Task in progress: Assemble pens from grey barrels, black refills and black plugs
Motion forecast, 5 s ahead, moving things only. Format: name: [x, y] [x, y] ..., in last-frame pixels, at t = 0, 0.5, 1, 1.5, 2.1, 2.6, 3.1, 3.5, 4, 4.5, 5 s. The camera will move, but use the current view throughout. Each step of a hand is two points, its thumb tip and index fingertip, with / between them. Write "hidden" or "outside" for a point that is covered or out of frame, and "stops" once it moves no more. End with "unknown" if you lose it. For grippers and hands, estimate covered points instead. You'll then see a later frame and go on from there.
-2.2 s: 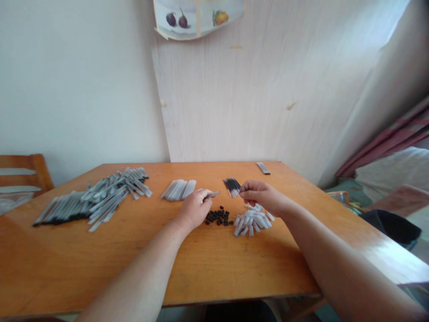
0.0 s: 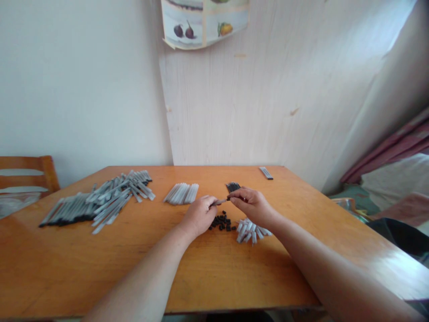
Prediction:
grey pen barrel with refill: [217, 203] [218, 202] [218, 203] [220, 203] [222, 204] [223, 203] [223, 202] [228, 199] [232, 191] [231, 198] [229, 195]
small black plug: [229, 199] [228, 199] [228, 200] [229, 199] [230, 201] [232, 201] [234, 197] [236, 195] [238, 191] hidden hidden
left hand: [215, 208]/[221, 207] [215, 208]/[221, 207] [217, 208]/[224, 207] [223, 207]/[225, 206] [224, 206]/[224, 211] [224, 206]/[225, 209] [224, 205]/[225, 208] [227, 202]/[229, 201] [233, 194]/[235, 196] [231, 200]/[234, 202] [229, 198]/[230, 203]
right hand: [233, 200]/[228, 200] [233, 200]/[228, 201] [232, 201]/[227, 201] [233, 202]/[227, 201] [232, 201]/[236, 208] [235, 195]/[236, 207] [232, 199]/[234, 205] [238, 191]/[238, 204] [241, 190]/[240, 195] [237, 192]/[242, 204] [240, 193]/[238, 196]

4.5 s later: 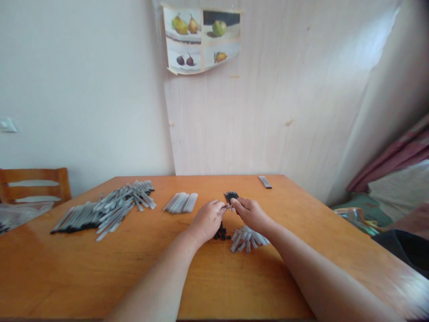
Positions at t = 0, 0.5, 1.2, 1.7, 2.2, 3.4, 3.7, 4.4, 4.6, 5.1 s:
grey pen barrel with refill: [227, 207] [225, 204] [227, 210] [220, 211] [221, 202] [222, 208] [221, 206] [222, 205] [223, 204] [216, 198]
small black plug: hidden hidden hidden [224, 192] [214, 190] [211, 191] hidden hidden hidden [204, 186]
left hand: [226, 209]/[229, 211] [224, 208]/[226, 212] [228, 212]/[230, 215] [224, 202]/[227, 204] [214, 194]/[216, 195] [210, 193]/[211, 192] [209, 191]/[209, 193] [209, 190]/[211, 191] [210, 190]/[216, 192] [217, 196]/[219, 199]
right hand: [232, 201]/[238, 213] [235, 203]/[233, 205] [234, 203]/[238, 211] [235, 198]/[235, 208] [225, 215]/[231, 220] [229, 216]/[230, 224] [228, 212]/[229, 220] [230, 211]/[229, 218] [230, 209]/[229, 216] [234, 214]/[234, 217]

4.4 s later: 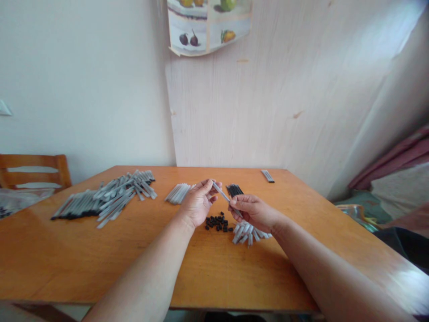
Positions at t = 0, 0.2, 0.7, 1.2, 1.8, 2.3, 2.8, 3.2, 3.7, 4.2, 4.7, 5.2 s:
grey pen barrel with refill: [225, 197] [226, 195] [219, 190] [217, 191] stops
small black plug: hidden hidden [206, 177] [205, 177] [205, 177] [204, 177] [203, 178] [201, 178] [202, 179] [201, 180] [201, 181] [200, 183]
translucent pen cap: hidden hidden hidden hidden hidden [242, 216] [242, 211] [238, 209] [234, 207] [234, 205] [233, 203] [233, 199]
left hand: [212, 181]/[214, 183] [212, 181]/[218, 183] [219, 187]/[221, 190] [218, 187]/[218, 190] stops
right hand: [233, 203]/[232, 210] [233, 201]/[232, 208] [237, 206]/[237, 209] [255, 220]/[249, 219] [248, 217]/[246, 216] [245, 216]/[245, 216] [244, 214]/[243, 214] [240, 211]/[240, 213] [235, 209]/[236, 210] [235, 207]/[235, 208] [233, 205]/[234, 204] [234, 201]/[235, 203]

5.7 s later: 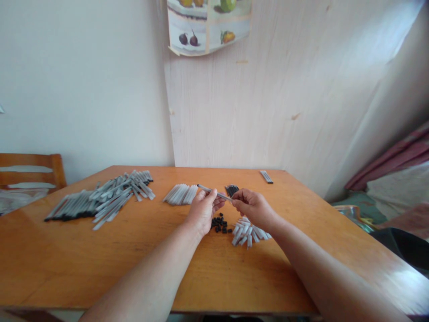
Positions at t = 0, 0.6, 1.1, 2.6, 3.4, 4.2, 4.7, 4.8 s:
grey pen barrel with refill: [214, 192] [215, 192] [214, 194] [224, 192] [232, 196] [248, 180] [261, 179] [264, 179]
small black plug: [198, 185] [198, 184] [198, 186] [231, 183] hidden hidden hidden hidden
translucent pen cap: [231, 200] [232, 200] [231, 200] hidden [221, 197] [238, 171] [253, 171] [257, 172]
left hand: [218, 190]/[216, 193] [218, 190]/[216, 193] [218, 189]/[216, 193] [230, 198]/[232, 193] [229, 200]/[233, 195] [217, 198]/[219, 192] [218, 197]/[219, 197] [218, 197]/[218, 196]
right hand: [233, 202]/[234, 203] [233, 202]/[234, 202] [233, 201]/[233, 202] [241, 189]/[241, 199] [244, 199]/[244, 202] [260, 187]/[261, 192] [268, 186]/[267, 189] [270, 186]/[269, 189]

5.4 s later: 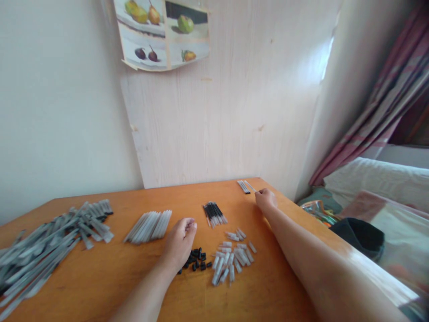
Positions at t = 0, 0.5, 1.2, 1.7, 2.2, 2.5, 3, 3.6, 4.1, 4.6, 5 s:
right hand: [258, 193]/[258, 196] [258, 192]/[257, 194] [254, 192]/[254, 193] [253, 191]/[250, 188] [254, 192]/[249, 191] [254, 190]/[252, 186] [254, 189]/[253, 185] [257, 189]/[257, 186] [259, 195]/[258, 190] unknown

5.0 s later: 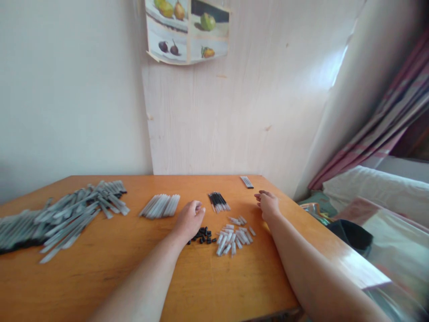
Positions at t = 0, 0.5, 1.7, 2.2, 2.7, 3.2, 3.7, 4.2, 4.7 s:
grey pen barrel: hidden hidden [180, 204] [180, 204] [180, 204] [184, 203] [196, 192] [214, 205] [209, 201]
left hand: [204, 209]/[203, 207] [191, 204]/[190, 201] [175, 212]/[170, 207] [180, 211]/[172, 208] [179, 212]/[175, 211] [180, 211]/[177, 210] [187, 202]/[185, 203] [206, 211]/[205, 211] [204, 203]/[202, 200]

